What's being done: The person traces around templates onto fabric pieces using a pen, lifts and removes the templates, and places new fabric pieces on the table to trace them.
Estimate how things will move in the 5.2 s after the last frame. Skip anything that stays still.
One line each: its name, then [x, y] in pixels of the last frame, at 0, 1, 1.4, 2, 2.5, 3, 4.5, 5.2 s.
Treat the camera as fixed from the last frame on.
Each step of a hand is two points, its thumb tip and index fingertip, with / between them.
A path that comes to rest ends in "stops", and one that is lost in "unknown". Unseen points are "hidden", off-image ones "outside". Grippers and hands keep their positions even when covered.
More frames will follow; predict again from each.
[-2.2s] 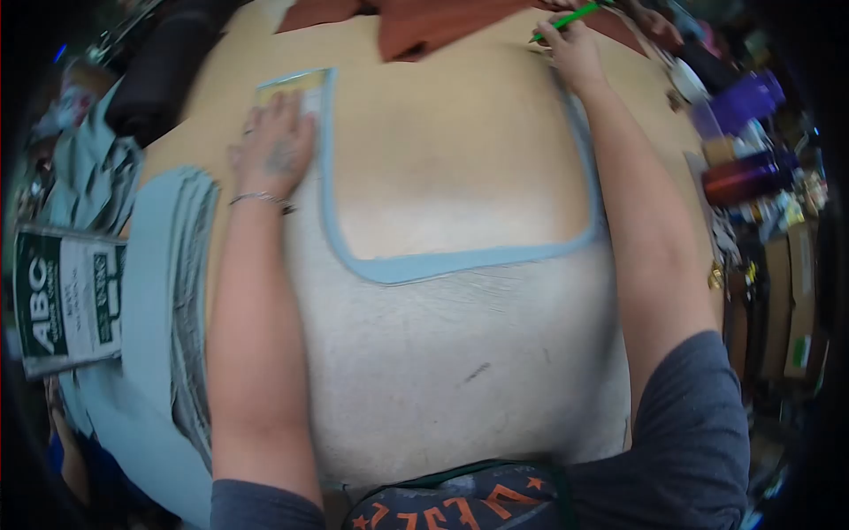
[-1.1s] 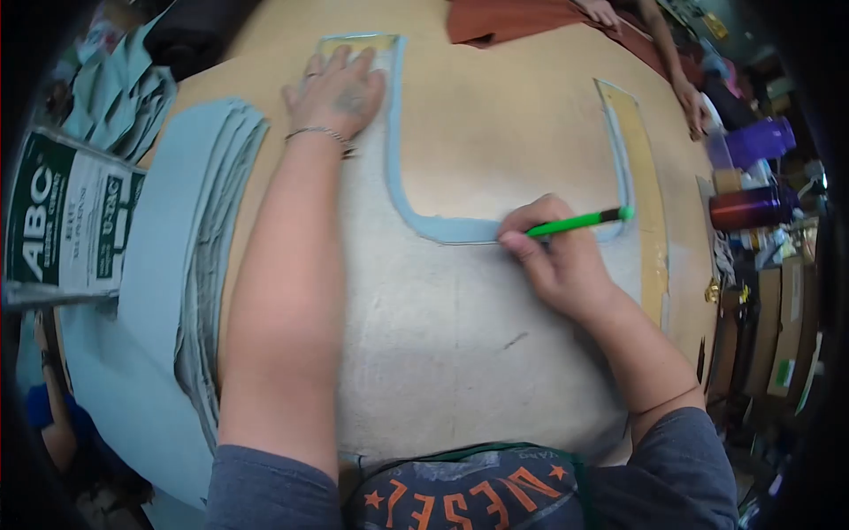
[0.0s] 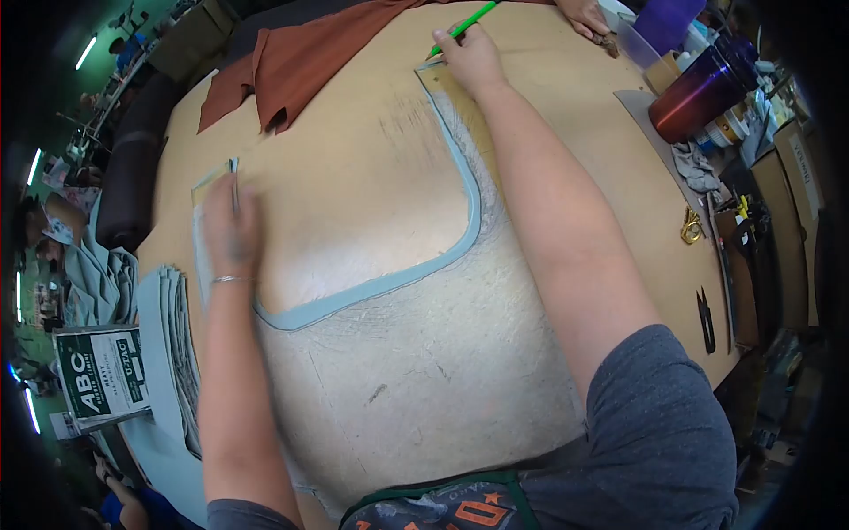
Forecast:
green pen: [463, 28] [523, 32] [512, 41] [515, 52] [642, 256] [671, 392] [614, 310] [659, 350]
U-shaped cardboard template with yellow tape: [398, 378] [444, 363] [465, 345] [459, 345] [465, 365] [464, 380] [417, 374] [473, 371]
light blue U-shaped fabric piece: [378, 286] [378, 286] [378, 286] [378, 286] [378, 286] [378, 286] [378, 286] [416, 259]
left hand: [248, 190]/[235, 177] [496, 140]/[459, 88] [521, 174]/[477, 96] [521, 173]/[480, 95] [557, 237]/[534, 208] [580, 345]/[563, 268] [277, 450]/[248, 442] [275, 471]/[273, 445]
right hand: [433, 33]/[445, 38] [502, 29]/[508, 34] [489, 50]/[502, 50] [501, 55]/[508, 55] [607, 249]/[615, 247] [638, 378]/[642, 372] [610, 338]/[618, 326] [651, 373]/[661, 349]

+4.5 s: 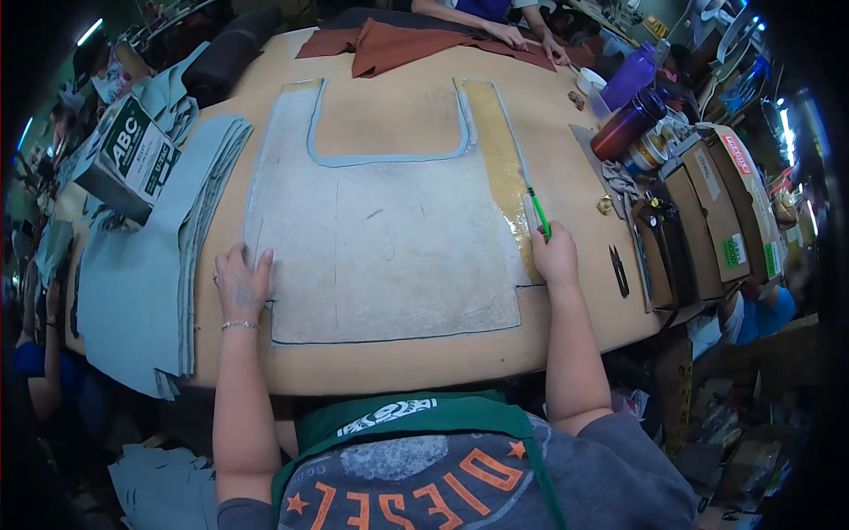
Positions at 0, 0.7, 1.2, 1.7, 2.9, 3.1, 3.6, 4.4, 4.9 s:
green pen: [539, 213] [575, 261] [575, 261] [579, 258] [584, 250] [577, 241] [546, 223] stops
U-shaped cardboard template with yellow tape: [395, 241] [431, 276] [431, 278] [437, 270] [460, 232] [466, 250] [434, 262] [434, 272] [437, 272]
light blue U-shaped fabric piece: [391, 159] [418, 176] [422, 175] [428, 170] [168, 513] [155, 507] stops
light blue U-shaped fabric piece: [139, 272] [139, 272] [139, 272] [139, 272] [139, 272] [139, 272] [129, 299] [131, 266] [124, 266]
left hand: [265, 254]/[238, 248] [260, 257]/[263, 251] [281, 263]/[246, 253] [253, 244]/[262, 246] outside outside [179, 317]/[166, 321] [160, 307]/[151, 303] [153, 303]/[142, 315]
right hand: [536, 230]/[542, 231] [570, 277]/[578, 266] [574, 273]/[586, 268] [576, 269]/[588, 267] [583, 259]/[597, 258] [577, 255]/[591, 249] [546, 236]/[556, 233] stops

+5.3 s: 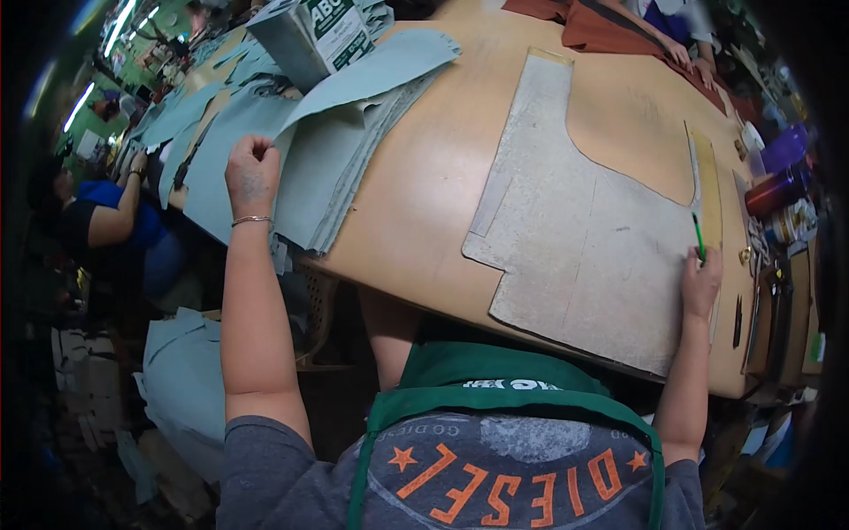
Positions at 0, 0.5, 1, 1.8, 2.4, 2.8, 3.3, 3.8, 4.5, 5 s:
green pen: [699, 237] [282, 116] hidden hidden [762, 312] [765, 315] [792, 339] [743, 318] [791, 350] [761, 326]
U-shaped cardboard template with yellow tape: [600, 261] [548, 68] stops
light blue U-shaped fabric piece: [272, 126] [254, 157] [272, 155] [462, 160] [635, 268] [660, 279] [633, 254] [625, 267] [615, 303] [613, 3]
left hand: [271, 148]/[268, 148] [289, 166]/[285, 165] [310, 155]/[280, 145] [296, 142]/[263, 137] [398, 169]/[379, 144] [590, 310]/[602, 280] [506, 38]/[491, 40] [563, 357]/[590, 329] [483, 265]/[502, 249] unknown
right hand: [694, 248]/[700, 249] [269, 140]/[295, 153] [292, 71]/[299, 76] [639, 45]/[610, 39] [748, 316]/[743, 303] [748, 309]/[750, 299] [768, 323]/[762, 311] [728, 327]/[729, 320] [770, 351]/[771, 344] unknown

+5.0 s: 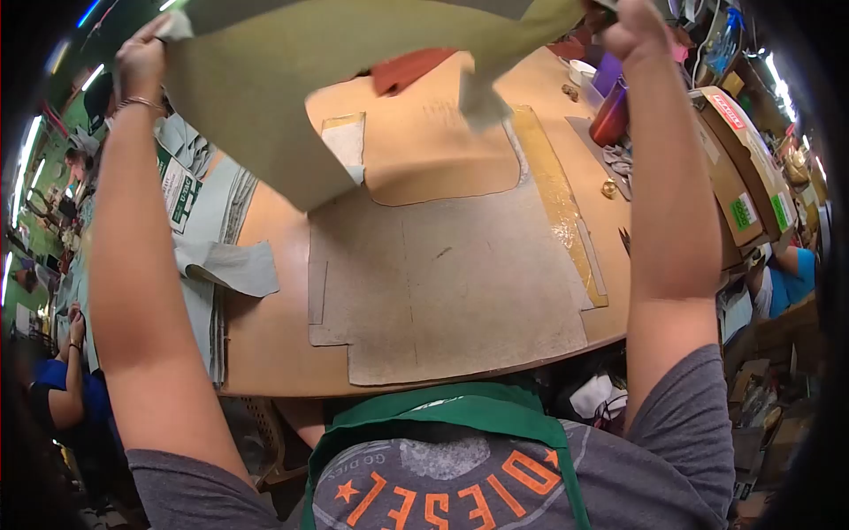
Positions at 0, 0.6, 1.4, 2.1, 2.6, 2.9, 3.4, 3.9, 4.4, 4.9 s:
green pen: [643, 251] [588, 252] [570, 225] [392, 249] [395, 250] [395, 247] [394, 248] [391, 245] [544, 131] [501, 105]
light blue U-shaped fabric piece: [358, 46] [408, 264] [409, 281] [407, 277] [397, 261] [407, 273] [403, 265] [433, 284] [424, 279] [414, 274]
left hand: [153, 38]/[165, 15] [276, 318]/[278, 296] [274, 302]/[262, 282] [308, 143]/[301, 156] [290, 142]/[286, 144] [319, 156]/[295, 165] [312, 129]/[307, 106] [337, 240]/[324, 209] [357, 265]/[340, 232] [357, 263]/[338, 233]
right hand: outside [566, 274]/[564, 266] [562, 249]/[573, 248] [416, 251]/[417, 245] [417, 251]/[415, 243] [415, 251]/[414, 242] [415, 252]/[415, 243] [417, 253]/[419, 243] [526, 146]/[551, 156] [496, 126]/[493, 122]

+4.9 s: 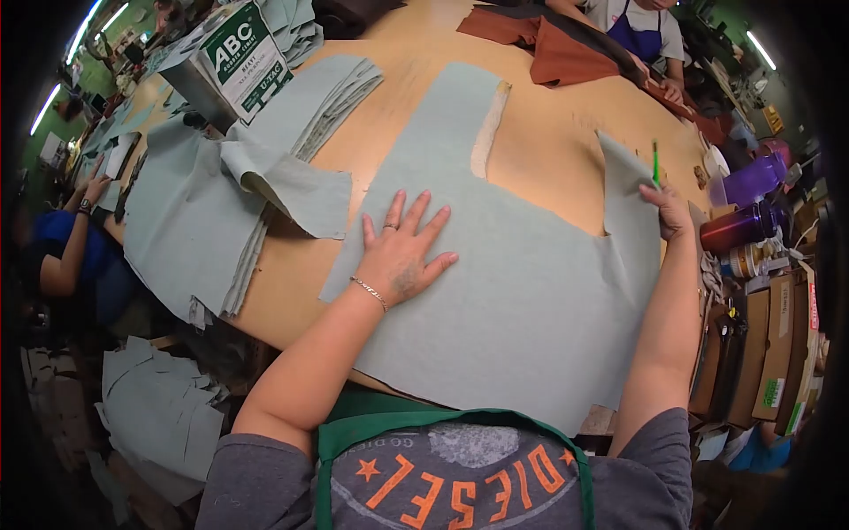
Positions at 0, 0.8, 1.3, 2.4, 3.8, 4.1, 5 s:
green pen: [655, 166] [671, 361] [679, 316] [741, 366] [733, 373] [761, 434] [673, 323]
U-shaped cardboard template with yellow tape: [488, 132] [500, 409] [496, 411] [775, 344] [778, 289] [794, 346] [516, 293]
light blue U-shaped fabric piece: [497, 291] [483, 303] [499, 304] [523, 286] [514, 267] [507, 246] [541, 180]
left hand: [450, 258]/[442, 213] [324, 271]/[314, 253] [418, 306]/[401, 257] [510, 367]/[526, 309] [612, 341]/[624, 293] [616, 332]/[625, 285] [359, 223]/[363, 209]
right hand: [642, 185]/[637, 175] [657, 367]/[663, 365] [666, 324]/[661, 324] [742, 333]/[750, 334] [735, 337]/[746, 339] [767, 397]/[775, 394] [654, 327]/[657, 315]

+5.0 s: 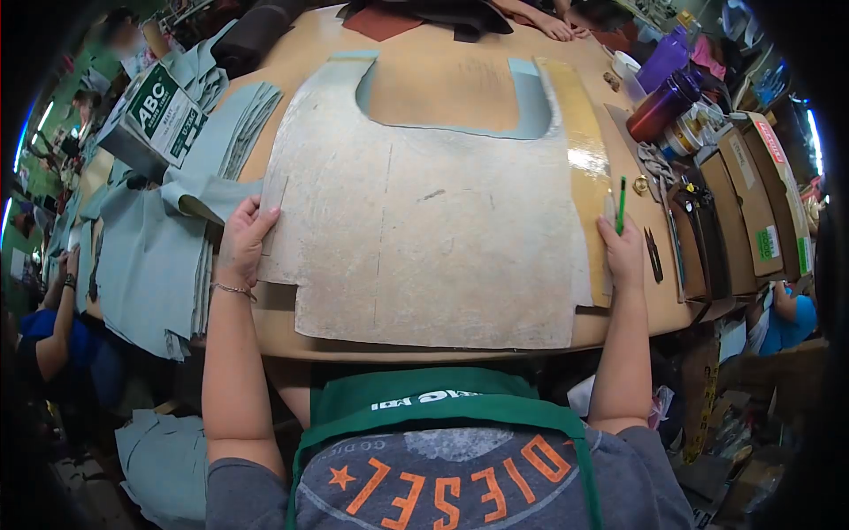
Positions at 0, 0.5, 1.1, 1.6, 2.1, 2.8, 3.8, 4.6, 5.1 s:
green pen: [621, 207] [580, 186] [575, 193] [582, 193] [573, 194] [573, 195] [576, 198] [587, 189] [316, 234]
U-shaped cardboard template with yellow tape: [438, 225] [440, 214] [426, 216] [428, 221] [444, 219] [445, 227] [425, 214] [421, 221] [395, 225]
left hand: [277, 208]/[279, 197] [302, 206]/[291, 189] [316, 215]/[287, 183] [306, 218]/[286, 195] [305, 220]/[290, 182] [305, 221]/[289, 184] [308, 222]/[286, 193] [299, 224]/[278, 197] [293, 246]/[271, 199]
right hand: [601, 217]/[601, 206] [576, 195]/[589, 191] [571, 205]/[588, 192] [574, 202]/[590, 184] [566, 207]/[589, 190] [566, 206]/[591, 191] [571, 206]/[594, 186] [577, 196]/[595, 187] [284, 249]/[292, 249]

